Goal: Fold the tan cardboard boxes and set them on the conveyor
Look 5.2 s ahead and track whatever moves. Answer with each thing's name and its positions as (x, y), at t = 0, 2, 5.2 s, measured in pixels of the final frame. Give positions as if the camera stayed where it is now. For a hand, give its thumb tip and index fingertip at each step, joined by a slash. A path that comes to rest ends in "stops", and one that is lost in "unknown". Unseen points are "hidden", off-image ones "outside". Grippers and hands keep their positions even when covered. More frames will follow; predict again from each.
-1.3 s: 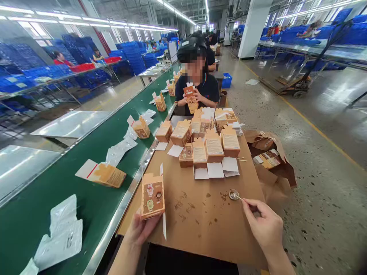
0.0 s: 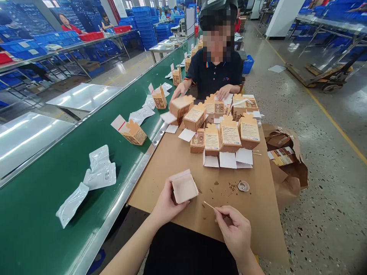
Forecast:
tan cardboard box: (184, 188) (155, 90) (155, 90)
tan cardboard box: hidden (153, 129) (130, 121)
tan cardboard box: hidden (176, 112) (158, 118)
wooden cotton swab: (211, 206) (254, 203) hidden
left hand: (188, 199)/(180, 180) (160, 139)/(156, 134) (163, 122)/(162, 126)
right hand: (216, 207)/(214, 215) (263, 209)/(259, 211) unknown

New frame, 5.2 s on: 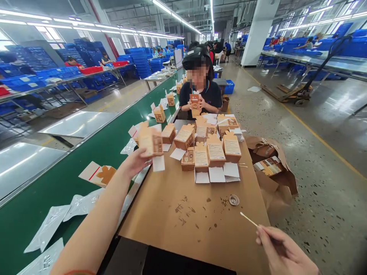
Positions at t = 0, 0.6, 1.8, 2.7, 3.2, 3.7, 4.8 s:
tan cardboard box: (151, 142) (176, 194) (181, 212) (138, 136) stops
tan cardboard box: (168, 134) (168, 134) (168, 134) (168, 134) (172, 132) (147, 203) (174, 192)
wooden cotton swab: hidden (231, 209) (218, 229) hidden hidden (245, 207) (189, 223)
left hand: (155, 145)/(155, 148) (184, 208)/(178, 196) (182, 221)/(177, 208) (113, 215)/(94, 220) (175, 126)/(170, 125) (137, 220)/(154, 190) (182, 205)/(173, 192)

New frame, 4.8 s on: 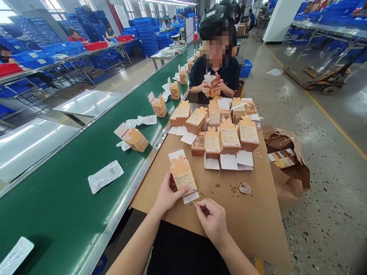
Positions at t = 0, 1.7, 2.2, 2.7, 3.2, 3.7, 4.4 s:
tan cardboard box: (183, 175) (159, 106) stops
tan cardboard box: (197, 120) (197, 120) (199, 121) (167, 181) (172, 187) (180, 181) (183, 195)
wooden cotton swab: (196, 204) hidden hidden (250, 201) (247, 192) (199, 208) (215, 218)
left hand: (190, 188)/(180, 175) (135, 179)/(122, 178) (197, 134)/(190, 117) (164, 194)/(157, 179) (170, 184)/(169, 178) (185, 187)/(176, 175) (191, 206)/(180, 188)

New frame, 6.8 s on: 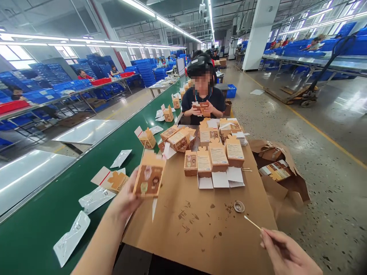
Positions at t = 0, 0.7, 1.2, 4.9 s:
tan cardboard box: (150, 176) (177, 197) (176, 200) (135, 150)
wooden cotton swab: (253, 223) (224, 219) (202, 228) (252, 217)
left hand: (141, 192)/(149, 166) (180, 209)/(176, 199) (184, 216)/(177, 200) (138, 246)/(169, 217)
right hand: (258, 227)/(258, 232) (230, 223)/(228, 229) (206, 227)/(203, 237) (259, 225)/(260, 229)

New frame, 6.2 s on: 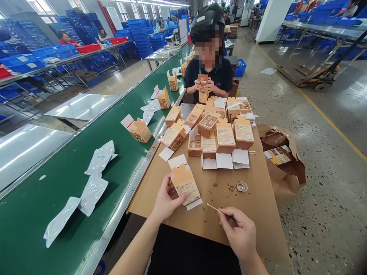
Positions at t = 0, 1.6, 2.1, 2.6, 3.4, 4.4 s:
tan cardboard box: (185, 183) (80, 189) (159, 110) stops
tan cardboard box: (174, 135) (174, 135) (174, 135) (169, 168) (176, 176) (185, 192)
wooden cotton swab: (214, 208) hidden (233, 203) (252, 194) (204, 203) (215, 211)
left hand: (186, 192)/(176, 175) (123, 188)/(99, 185) (153, 145)/(152, 145) (164, 170)/(161, 166) (179, 180)/(171, 173) (190, 196)/(174, 190)

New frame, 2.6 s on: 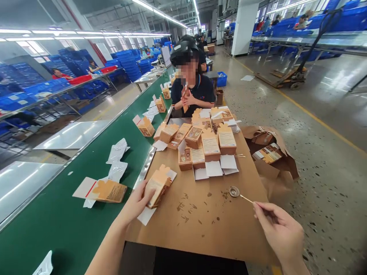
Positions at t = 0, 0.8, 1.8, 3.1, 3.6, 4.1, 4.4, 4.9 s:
tan cardboard box: (158, 186) (165, 193) (175, 208) (81, 214) (98, 193) stops
tan cardboard box: (160, 131) (160, 131) (160, 131) (160, 131) (164, 131) (156, 151) (164, 190) (181, 191)
wooden cotton swab: (246, 199) (200, 216) (213, 222) (216, 217) (233, 217) (242, 209) (240, 195) (240, 194)
left hand: (158, 188)/(155, 184) (174, 196)/(166, 190) (187, 211)/(171, 208) (112, 215)/(77, 223) (173, 136)/(165, 132) (151, 154)/(149, 148) (155, 192)/(162, 189) (181, 199)/(178, 189)
right hand: (255, 203)/(255, 208) (209, 216)/(208, 225) (221, 223)/(219, 232) (222, 224)/(226, 228) (240, 224)/(241, 229) (250, 216)/(250, 221) (245, 197)/(244, 202) (244, 196)/(243, 200)

